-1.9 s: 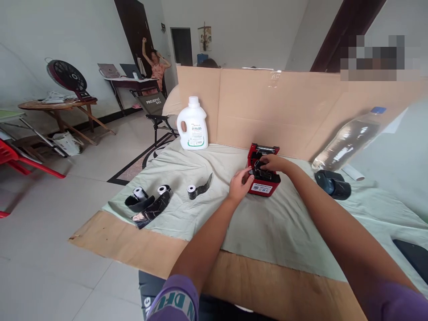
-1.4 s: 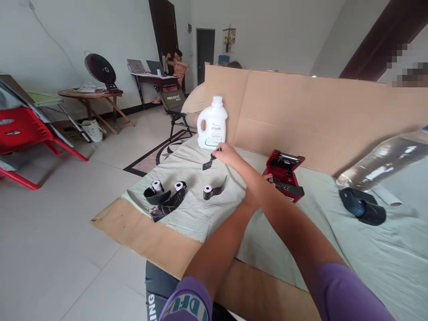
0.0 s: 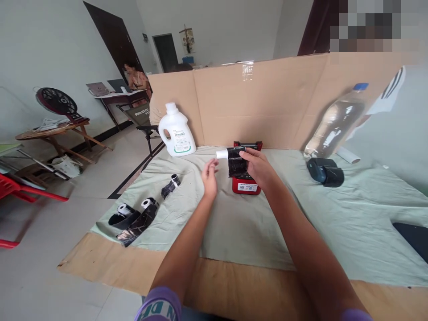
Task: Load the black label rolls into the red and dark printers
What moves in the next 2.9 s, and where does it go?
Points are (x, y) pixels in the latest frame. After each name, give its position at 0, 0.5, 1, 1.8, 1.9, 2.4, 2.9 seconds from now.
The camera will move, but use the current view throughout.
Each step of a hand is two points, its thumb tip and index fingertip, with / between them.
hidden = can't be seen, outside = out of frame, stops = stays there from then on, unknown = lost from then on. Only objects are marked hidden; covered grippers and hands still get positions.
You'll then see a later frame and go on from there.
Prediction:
red label printer: (247, 178) (247, 178) (247, 178) (247, 178) (247, 178) (247, 178) (252, 167)
black label roll: (234, 160) (226, 161) (227, 161) (239, 165) (245, 162) (251, 172) (252, 173)
left hand: (215, 163)/(218, 159) (234, 169)/(221, 146) (231, 166)/(222, 151) (242, 172)/(233, 155) (248, 177)/(238, 157) (252, 185)/(256, 176) (250, 181)/(254, 178)
right hand: (237, 153)/(236, 155) (230, 163)/(236, 165) (229, 164)/(233, 166) (243, 164)/(241, 162) (251, 162)/(248, 160) (250, 167)/(246, 166) (263, 144)/(261, 146)

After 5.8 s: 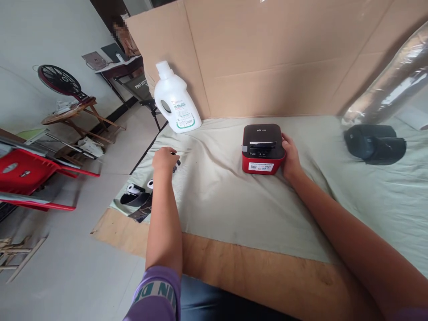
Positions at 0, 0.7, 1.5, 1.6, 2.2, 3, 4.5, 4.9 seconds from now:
red label printer: (262, 150) (264, 150) (187, 135) stops
dark portable printer: (373, 144) (373, 144) (373, 144) (373, 144) (371, 142) (349, 140) (267, 162) (267, 161)
thin black label roll: (176, 162) (174, 174) stops
left hand: (178, 159)/(177, 154) (241, 147)/(246, 142) (171, 130)/(175, 136) (170, 133)/(174, 137) (231, 201)/(235, 182) (230, 204)/(234, 187) (257, 154)/(255, 152) (257, 154)/(252, 152)
right hand: (282, 142)/(279, 133) (284, 152)/(269, 143) unknown

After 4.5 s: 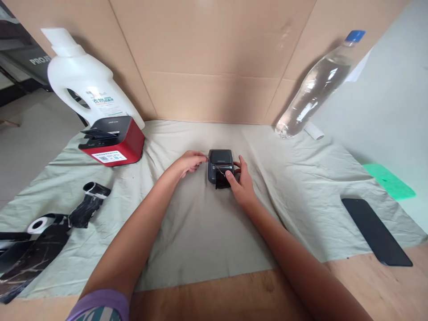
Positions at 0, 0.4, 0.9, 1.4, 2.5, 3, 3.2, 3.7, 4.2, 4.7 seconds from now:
left hand: (206, 162)/(205, 160) (207, 163)/(201, 161) (209, 163)/(202, 162) (212, 160)/(205, 162) (207, 164)/(201, 164) (206, 164)/(203, 165) (205, 164)/(202, 165) (206, 164)/(202, 165) (208, 159)/(211, 150) (209, 157)/(212, 151)
right hand: (226, 170)/(238, 154) (229, 168)/(236, 155) (230, 167)/(235, 156) (232, 166)/(233, 159) (233, 166)/(231, 161) stops

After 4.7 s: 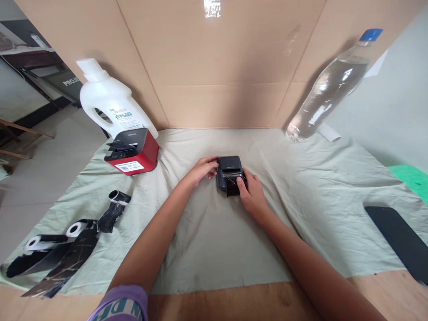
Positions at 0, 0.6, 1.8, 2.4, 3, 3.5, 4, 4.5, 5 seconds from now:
thin black label roll: (115, 208) (115, 208) (115, 208) (115, 208) (115, 204) (222, 174) (226, 167) (230, 169) (226, 173)
black label roll: (232, 185) (232, 185) (153, 184) (149, 204) stops
left hand: (220, 165)/(223, 159) (219, 157)/(215, 156) (158, 190)/(146, 188) (106, 233)/(95, 217) (120, 201)/(119, 198) (220, 165)/(216, 156) (224, 165)/(226, 161) (231, 184)/(230, 175) (226, 181)/(230, 178)
right hand: (239, 178)/(238, 168) (239, 178)/(237, 170) (249, 173)/(240, 172) (249, 173)/(242, 172) (248, 173)/(241, 173) (248, 174)/(241, 172) (247, 174)/(241, 173) (246, 173)/(240, 175) (237, 143)/(234, 138)

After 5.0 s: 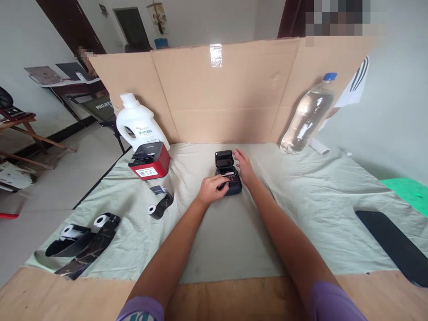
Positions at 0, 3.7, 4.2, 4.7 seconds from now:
dark portable printer: (229, 177) (223, 181) (270, 164) (302, 166)
left hand: (227, 185)/(231, 183) (218, 175)/(215, 170) (264, 158)/(263, 150) (299, 158)/(292, 152)
right hand: (236, 153)/(235, 149) (229, 168)/(229, 160) (276, 152)/(278, 143) (323, 147)/(321, 153)

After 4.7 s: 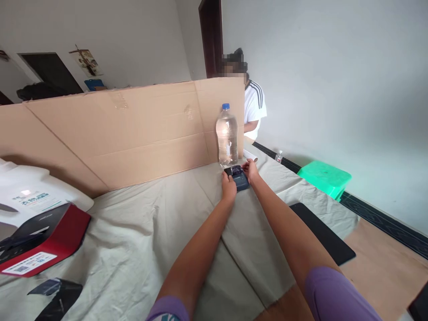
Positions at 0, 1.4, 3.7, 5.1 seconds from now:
red label printer: (43, 239) outside (133, 244) (123, 243)
black label roll: (57, 300) (57, 300) hidden outside
left hand: (232, 173)/(226, 167) (7, 250)/(18, 242) unknown
right hand: (246, 158)/(246, 164) (15, 265)/(65, 209) (161, 237)/(175, 200) (170, 218)/(170, 203)

